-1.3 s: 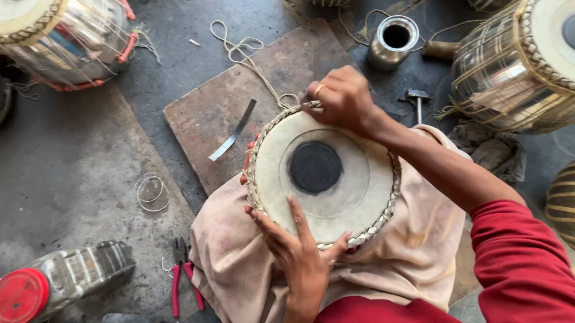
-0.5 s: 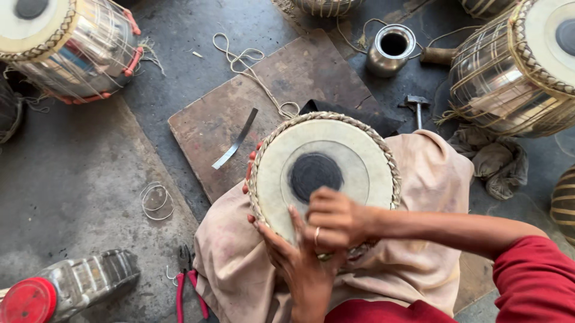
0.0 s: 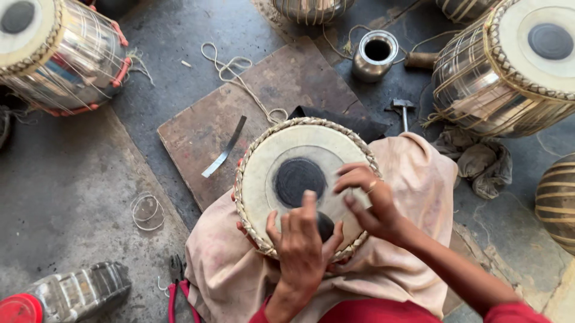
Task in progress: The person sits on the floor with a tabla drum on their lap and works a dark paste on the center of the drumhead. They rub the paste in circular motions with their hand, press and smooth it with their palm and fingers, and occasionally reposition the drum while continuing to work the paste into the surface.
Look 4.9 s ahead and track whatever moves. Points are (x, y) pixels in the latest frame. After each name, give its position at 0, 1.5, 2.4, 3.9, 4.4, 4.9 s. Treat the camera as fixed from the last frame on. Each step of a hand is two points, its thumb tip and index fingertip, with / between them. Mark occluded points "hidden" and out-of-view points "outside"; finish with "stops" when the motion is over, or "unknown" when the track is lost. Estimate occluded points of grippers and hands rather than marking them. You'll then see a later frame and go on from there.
left hand: (335, 216)/(308, 191) (315, 165)/(310, 171) (325, 162)/(325, 156) (269, 141)/(270, 136) (274, 134)/(274, 134) (266, 139)/(266, 136)
right hand: (341, 197)/(338, 188) (363, 179)/(371, 168) (359, 177)/(365, 170) (360, 171)/(364, 165) stops

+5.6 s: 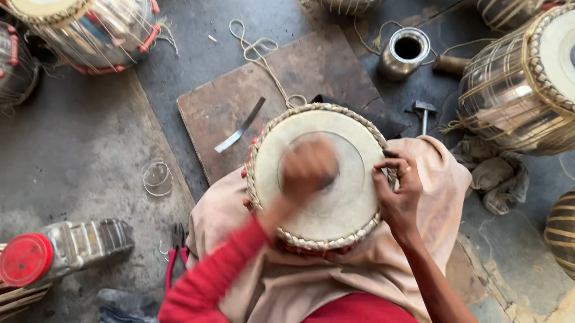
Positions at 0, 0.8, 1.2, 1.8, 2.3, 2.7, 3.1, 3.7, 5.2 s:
left hand: (311, 136)/(304, 140) (346, 169)/(344, 171) (363, 192)/(367, 183) (340, 173)/(335, 178) (321, 145)/(317, 153) (347, 155)/(347, 149) (359, 200)/(358, 198) (308, 134)/(297, 136) (305, 164)/(303, 155)
right hand: (377, 173)/(380, 168) (375, 175)/(379, 170) (374, 180)/(377, 171) (380, 181)/(380, 176) (381, 182)/(381, 179) (383, 181)/(381, 176) (383, 184)/(383, 178) (382, 181)/(381, 178) (377, 178)/(376, 176)

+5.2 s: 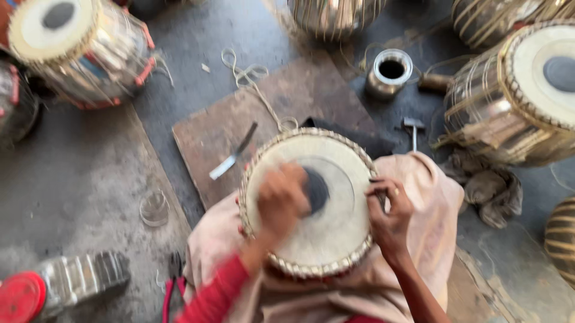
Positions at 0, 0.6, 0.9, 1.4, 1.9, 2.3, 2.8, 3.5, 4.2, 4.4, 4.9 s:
tabla drum with braided rim and black center: (311, 202) (313, 202) (310, 203) (311, 203) (308, 203) (315, 199) (316, 199) (318, 199) (320, 195) stops
left hand: (300, 185)/(297, 176) (331, 203)/(320, 196) (285, 164)/(277, 158) (289, 165)/(276, 167) (296, 162)/(285, 165) (291, 154)/(291, 150) (279, 156)/(280, 148) (350, 193)/(346, 194) (322, 132)/(322, 128) (312, 149)/(313, 149) (294, 142)/(290, 151)
right hand: (373, 195)/(371, 193) (378, 195)/(376, 193) (376, 197)/(374, 194) (375, 195)/(374, 193) (375, 196)/(373, 194) (381, 195)/(378, 192) (382, 194)/(378, 192) (389, 192)/(385, 191) (393, 191)/(390, 190) (393, 190)/(390, 191) (391, 189)/(386, 188)

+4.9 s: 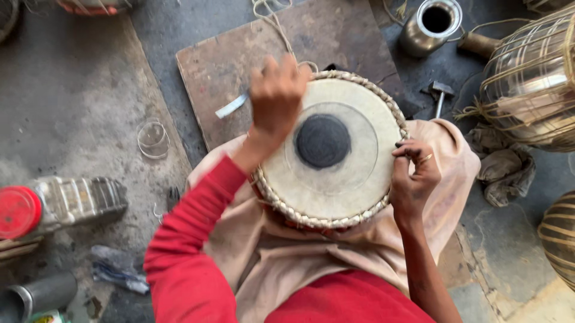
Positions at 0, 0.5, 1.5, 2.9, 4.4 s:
tabla drum with braided rim and black center: (329, 150) (326, 148) (336, 150) (352, 141) (344, 146)
smooth black polishing stone: hidden (329, 183) (334, 176) (360, 127) hidden
curved metal scraper blade: (237, 103) (237, 103) (233, 115) (195, 298) hidden
left hand: (311, 90)/(304, 100) (306, 157)/(305, 148) (229, 132)/(231, 132) (329, 176)/(288, 160) (325, 183)/(293, 168)
right hand: (402, 156)/(398, 154) (342, 180)/(343, 166) (335, 179)/(338, 161) (340, 137)/(346, 122) (309, 96)/(301, 88)

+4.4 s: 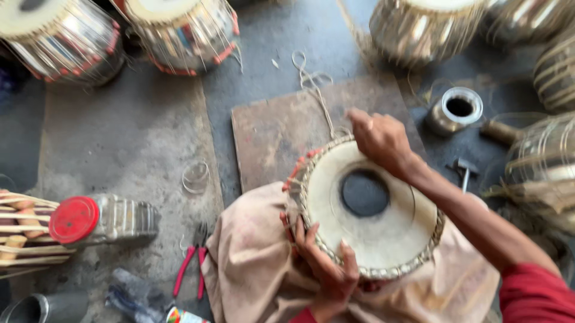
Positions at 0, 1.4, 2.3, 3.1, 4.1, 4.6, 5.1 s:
tabla drum with braided rim and black center: (370, 206) (375, 205) (365, 210) (378, 200) (385, 189) (369, 201) (358, 208)
left hand: (348, 242)/(317, 221) (353, 243)/(314, 220) (352, 247)/(308, 221) (367, 238)/(313, 212) (367, 231)/(323, 208) (345, 250)/(318, 235) (339, 246)/(308, 230)
right hand: (341, 156)/(333, 149) (331, 181)/(332, 184) (353, 149)/(352, 126) (356, 117)/(360, 109) (349, 145)/(355, 140) (336, 125)/(346, 108) (321, 153)/(331, 140)

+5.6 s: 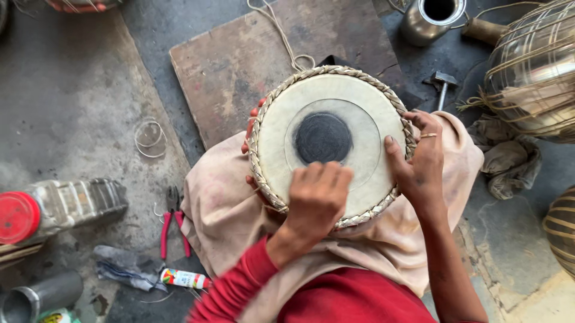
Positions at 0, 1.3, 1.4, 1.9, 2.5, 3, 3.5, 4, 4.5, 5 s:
tabla drum with braided rim and black center: (331, 146) (321, 156) (319, 157) (320, 159) (319, 158) (322, 154) (320, 149) (298, 145) (304, 147) (321, 148)
left hand: (337, 173)/(336, 172) (296, 110)/(291, 118) (315, 134)/(309, 138) (328, 160)/(325, 158) (334, 158)/(328, 156) (320, 103)/(311, 117) (303, 98)/(300, 101) (304, 105)/(299, 113) (290, 103)/(286, 113) (298, 85)/(295, 87)
right hand: (385, 138)/(404, 113) (373, 136)/(386, 122) (374, 137)/(388, 122) (377, 138)/(387, 125) (375, 136)/(386, 124) (379, 132)/(388, 121) (375, 128)/(385, 114) (355, 122)/(366, 109) (356, 125)/(367, 111) (380, 129)/(388, 120)

